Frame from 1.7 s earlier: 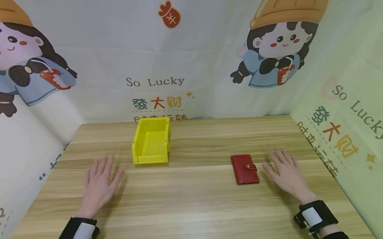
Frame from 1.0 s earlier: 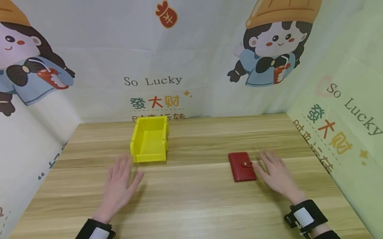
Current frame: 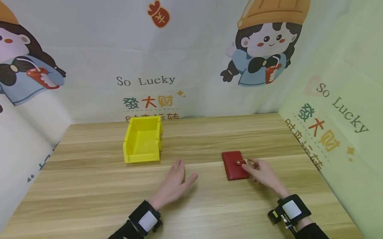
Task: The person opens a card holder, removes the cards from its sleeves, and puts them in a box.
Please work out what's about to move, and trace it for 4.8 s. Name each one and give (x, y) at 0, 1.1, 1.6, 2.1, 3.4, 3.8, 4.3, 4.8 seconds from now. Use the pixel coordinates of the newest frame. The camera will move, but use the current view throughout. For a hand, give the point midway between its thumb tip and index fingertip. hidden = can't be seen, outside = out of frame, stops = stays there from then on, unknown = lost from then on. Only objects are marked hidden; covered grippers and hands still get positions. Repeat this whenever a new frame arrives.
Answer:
red card holder: (235, 165) (208, 173) (198, 179) (195, 182) stops
left hand: (185, 163) (192, 165) (185, 169) (183, 173) unknown
right hand: (237, 159) (207, 164) (197, 169) (193, 180) (194, 178) (195, 177) (199, 177) (215, 177)

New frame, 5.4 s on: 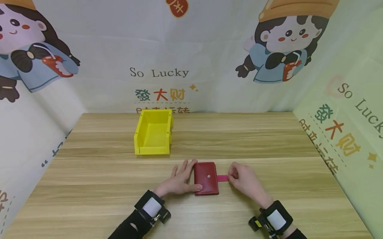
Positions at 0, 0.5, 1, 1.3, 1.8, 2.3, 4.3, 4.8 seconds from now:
red card holder: (206, 179) (206, 179) (206, 179) (206, 179) (206, 178) (204, 179) (196, 181) (196, 181)
right hand: (222, 172) (213, 175) (209, 177) (209, 178) (208, 176) (201, 171) (206, 176) (206, 177)

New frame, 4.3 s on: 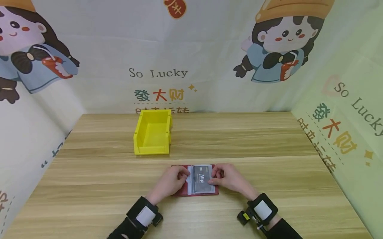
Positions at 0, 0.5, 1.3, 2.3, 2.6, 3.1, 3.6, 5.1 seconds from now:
black VIP card: (202, 179) (202, 179) (202, 179) (195, 180) (195, 180) (192, 180) (184, 180) (154, 128)

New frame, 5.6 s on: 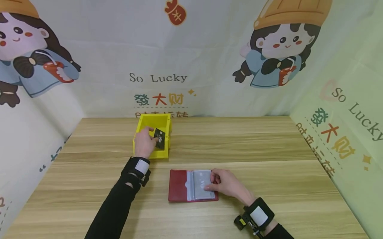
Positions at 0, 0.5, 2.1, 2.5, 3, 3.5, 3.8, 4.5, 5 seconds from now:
left hand: (154, 133) (157, 140) (168, 140) (181, 157) (190, 176) stops

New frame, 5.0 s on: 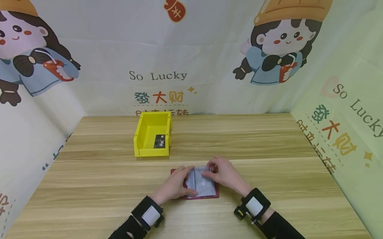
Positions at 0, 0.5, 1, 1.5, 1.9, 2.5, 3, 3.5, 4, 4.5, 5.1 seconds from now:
left hand: (191, 175) (191, 173) (192, 164) (185, 170) (178, 167) (177, 167) (180, 169) (189, 170) stops
right hand: (199, 170) (200, 177) (197, 175) (189, 176) (192, 177) (198, 172) stops

